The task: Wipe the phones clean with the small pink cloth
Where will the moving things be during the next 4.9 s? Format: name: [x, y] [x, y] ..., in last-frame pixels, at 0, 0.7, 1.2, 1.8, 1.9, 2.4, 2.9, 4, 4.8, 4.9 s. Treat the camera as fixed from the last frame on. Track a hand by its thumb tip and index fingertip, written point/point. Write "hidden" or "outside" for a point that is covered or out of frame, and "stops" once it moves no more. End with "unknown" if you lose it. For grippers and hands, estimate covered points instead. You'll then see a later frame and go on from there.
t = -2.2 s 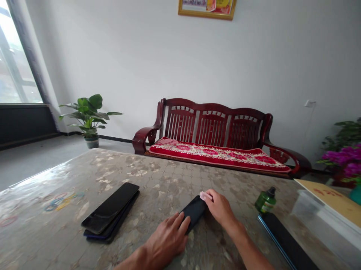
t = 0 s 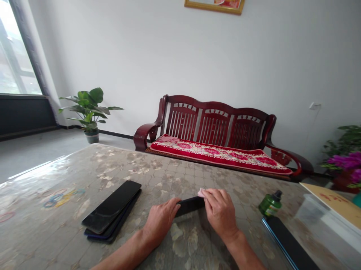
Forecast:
dark teal smartphone: [188, 206] [189, 205] [188, 205] [191, 205] [192, 205] [201, 204] [198, 199] [194, 201] [202, 203] [204, 206]
small pink cloth: [201, 193] [204, 191] [205, 191] [210, 190] [210, 191] [210, 191] [213, 185] [208, 182] [211, 182] [209, 184]
left hand: [176, 205]/[181, 203] [176, 204]/[180, 202] [176, 203]/[180, 200] [179, 204]/[181, 207] [180, 204]/[182, 206] [199, 199]/[198, 201] [196, 193]/[197, 194] [190, 195]/[191, 193] [197, 194]/[198, 191] [198, 194]/[200, 192]
right hand: [206, 196]/[200, 191] [209, 194]/[203, 189] [208, 194]/[202, 190] [213, 195]/[209, 188] [213, 195]/[209, 189] [214, 195]/[209, 190] [218, 192]/[212, 182] [210, 188]/[208, 179] stops

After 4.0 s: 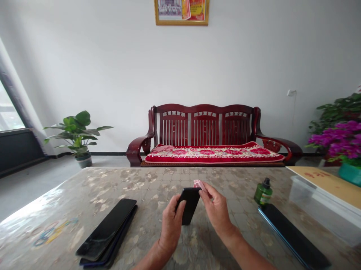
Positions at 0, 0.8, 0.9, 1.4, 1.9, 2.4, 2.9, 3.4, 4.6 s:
dark teal smartphone: [188, 205] [195, 206] [196, 208] [189, 210] [177, 210] [182, 211] [183, 214] [184, 214] [187, 212]
small pink cloth: [198, 184] [200, 184] [198, 186] [190, 192] [191, 201] [191, 201] [192, 201] [186, 203] [203, 191]
left hand: [183, 201]/[185, 199] [190, 199]/[191, 195] [191, 198]/[192, 196] [182, 198]/[183, 199] [164, 202]/[165, 200] [171, 212]/[171, 212] [173, 216]/[175, 214] [173, 216]/[174, 215] [174, 218]/[177, 207]
right hand: [201, 190]/[197, 182] [203, 188]/[199, 182] [202, 190]/[197, 184] [196, 199]/[190, 188] [195, 204]/[188, 200] [195, 201]/[189, 200] [200, 204]/[191, 198] [191, 208]/[185, 200] [208, 195]/[202, 190]

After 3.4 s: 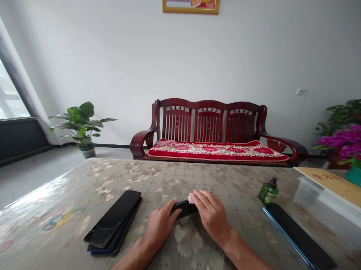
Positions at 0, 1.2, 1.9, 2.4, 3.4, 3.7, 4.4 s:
dark teal smartphone: [188, 208] [191, 206] [192, 213] [198, 221] [201, 225] stops
small pink cloth: [192, 198] [208, 187] [202, 189] [199, 192] [198, 194] [196, 198] [194, 213]
left hand: [177, 210]/[178, 208] [178, 211]/[181, 201] [187, 227]/[189, 204] [193, 251]/[198, 218] [200, 265]/[199, 227] [203, 268]/[198, 230] [205, 260]/[203, 231]
right hand: [197, 203]/[190, 195] [213, 191]/[207, 186] [206, 192]/[201, 188] [205, 196]/[196, 192] [202, 195]/[196, 191] [202, 198]/[195, 198] [200, 217]/[191, 217]

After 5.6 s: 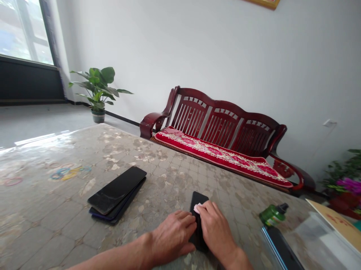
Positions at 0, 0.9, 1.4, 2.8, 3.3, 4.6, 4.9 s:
small pink cloth: [197, 208] [203, 196] [202, 197] [195, 211] [199, 211] [197, 207] [196, 205]
right hand: [203, 214]/[194, 212] [208, 200]/[200, 198] [208, 203]/[200, 199] [200, 215]/[192, 214] [204, 214]/[196, 215] [201, 209]/[194, 211] [200, 208]/[194, 210]

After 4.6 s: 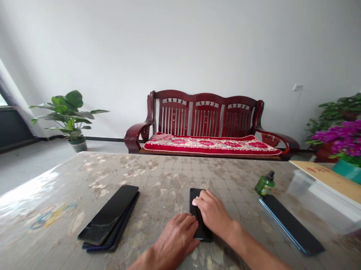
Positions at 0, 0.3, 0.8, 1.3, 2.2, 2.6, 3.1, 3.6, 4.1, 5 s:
small pink cloth: [195, 202] [194, 200] [193, 200] [192, 200] [196, 198] [197, 215] [197, 210] [192, 199] [198, 196] [193, 219]
left hand: [197, 243]/[198, 233] [196, 242]/[198, 235] [198, 240]/[198, 233] [199, 237]/[196, 237] [198, 239]/[198, 241] [200, 239]/[196, 245] [199, 239]/[195, 246] [198, 236]/[196, 241] [196, 235]/[196, 242] [201, 237]/[193, 244]
right hand: [199, 203]/[194, 207] [198, 202]/[193, 206] [197, 203]/[193, 206] [195, 201]/[192, 205] [198, 199]/[195, 203] [200, 217]/[195, 221] [201, 213]/[195, 217] [195, 199]/[191, 204] [199, 196]/[197, 202] [196, 221]/[194, 228]

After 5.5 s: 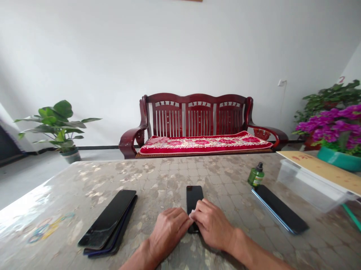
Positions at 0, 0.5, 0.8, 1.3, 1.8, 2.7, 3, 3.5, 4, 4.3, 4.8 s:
small pink cloth: [192, 214] [192, 217] [192, 218] [200, 205] [207, 200] [200, 198] [201, 208] [197, 212] [198, 200] [205, 193] [201, 198]
left hand: [192, 219]/[188, 227] [175, 205]/[193, 195] [186, 204]/[204, 195] [185, 212]/[194, 192] [189, 226]/[186, 205] [186, 228]/[185, 207] [186, 226]/[185, 206] [185, 226]/[185, 207] [185, 226]/[185, 207] [186, 226]/[185, 205] [186, 230]/[182, 206]
right hand: [195, 217]/[192, 222] [196, 220]/[192, 223] [196, 220]/[192, 223] [203, 206]/[198, 209] [210, 201]/[205, 204] [203, 198]/[200, 202] [205, 207]/[201, 212] [201, 213]/[198, 218] [202, 202]/[198, 206] [207, 196]/[203, 199] [204, 198]/[200, 201]

